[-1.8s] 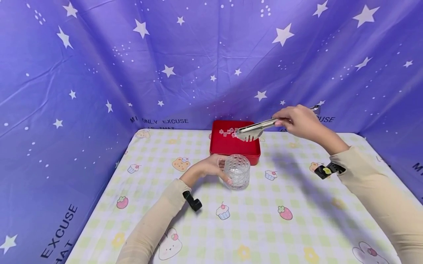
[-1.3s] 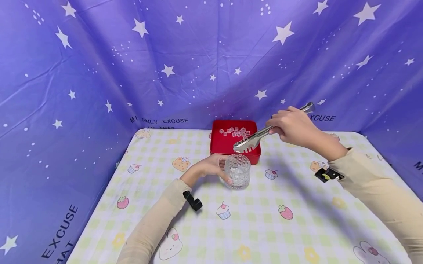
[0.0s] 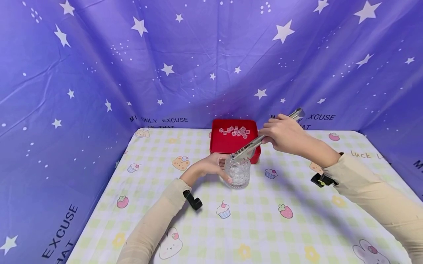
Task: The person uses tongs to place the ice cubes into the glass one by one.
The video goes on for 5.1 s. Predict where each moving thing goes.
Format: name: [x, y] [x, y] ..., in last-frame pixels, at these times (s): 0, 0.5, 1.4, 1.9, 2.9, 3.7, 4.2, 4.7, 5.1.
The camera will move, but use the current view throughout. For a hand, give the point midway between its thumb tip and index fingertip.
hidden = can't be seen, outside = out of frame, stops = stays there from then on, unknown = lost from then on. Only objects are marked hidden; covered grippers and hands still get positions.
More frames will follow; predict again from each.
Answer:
metal tongs: [266, 135] [266, 135] [264, 113] [256, 108] [247, 119] [246, 122] stops
right hand: [268, 138] [267, 138] [264, 112] [257, 109] [251, 120] stops

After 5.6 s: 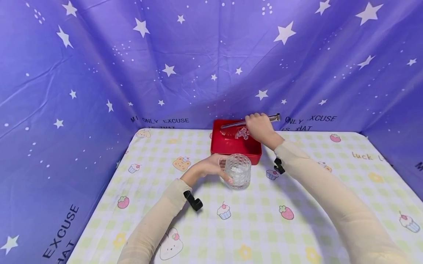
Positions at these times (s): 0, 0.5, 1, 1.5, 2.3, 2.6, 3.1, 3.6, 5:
metal tongs: [250, 122] [259, 119] [271, 111] [283, 107] [278, 122] [275, 130] [270, 137] [272, 137] [253, 111]
clear ice cube: [223, 131] [226, 123] [232, 110] [240, 113] [239, 144] [236, 152] [235, 157] hidden hidden
right hand: [256, 123] [266, 119] [276, 109] [288, 108] [284, 125] [279, 133] [277, 141] [279, 141] [257, 110]

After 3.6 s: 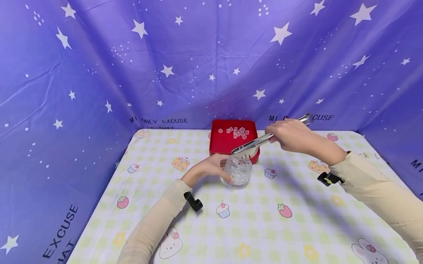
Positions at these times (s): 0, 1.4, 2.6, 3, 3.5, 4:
metal tongs: [270, 136] [251, 111] [239, 118] [239, 120] stops
right hand: [276, 140] [255, 110] [241, 120] [241, 122] stops

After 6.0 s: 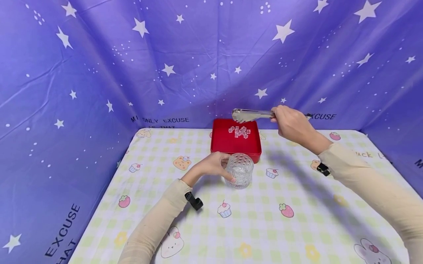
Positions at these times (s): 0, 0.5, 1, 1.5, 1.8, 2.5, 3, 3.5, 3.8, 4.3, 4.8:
metal tongs: [272, 114] [269, 129] [267, 137] [267, 141] [265, 138] [267, 111] [258, 107] [251, 112] [248, 114] [246, 117] [247, 119]
clear ice cube: [235, 117] [231, 141] [230, 153] [231, 157] hidden hidden hidden hidden hidden hidden hidden
right hand: [278, 114] [275, 128] [273, 138] [273, 142] [272, 139] [269, 108] [260, 105] [256, 112] [254, 115] [251, 116] [253, 119]

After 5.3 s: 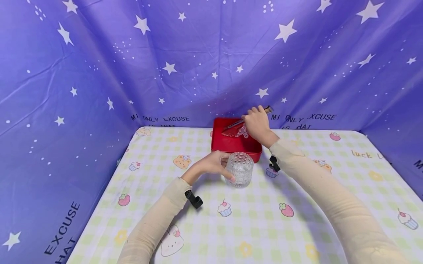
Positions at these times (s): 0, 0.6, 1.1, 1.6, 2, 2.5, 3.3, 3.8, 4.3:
metal tongs: [247, 120] [249, 120] [258, 118] [265, 120] [269, 123] [269, 132] [268, 135] [267, 135] [270, 114]
clear ice cube: [226, 131] [225, 129] [226, 124] [227, 126] [230, 134] [232, 148] [231, 152] hidden hidden
right hand: [251, 121] [252, 118] [262, 114] [269, 116] [273, 121] [273, 130] [272, 133] [271, 133] [272, 111]

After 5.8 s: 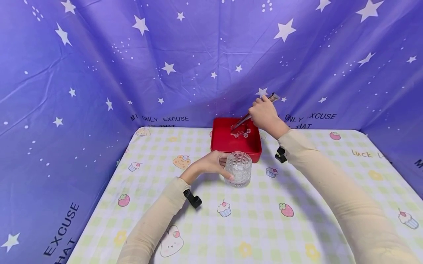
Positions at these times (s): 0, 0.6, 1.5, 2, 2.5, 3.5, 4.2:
metal tongs: [254, 113] [252, 116] [255, 119] [256, 120] [256, 120] [273, 108] [280, 114]
clear ice cube: hidden hidden [232, 133] [233, 134] [232, 133] [234, 113] [235, 121]
right hand: [259, 116] [257, 119] [260, 122] [262, 121] [263, 121] [276, 106] [282, 114]

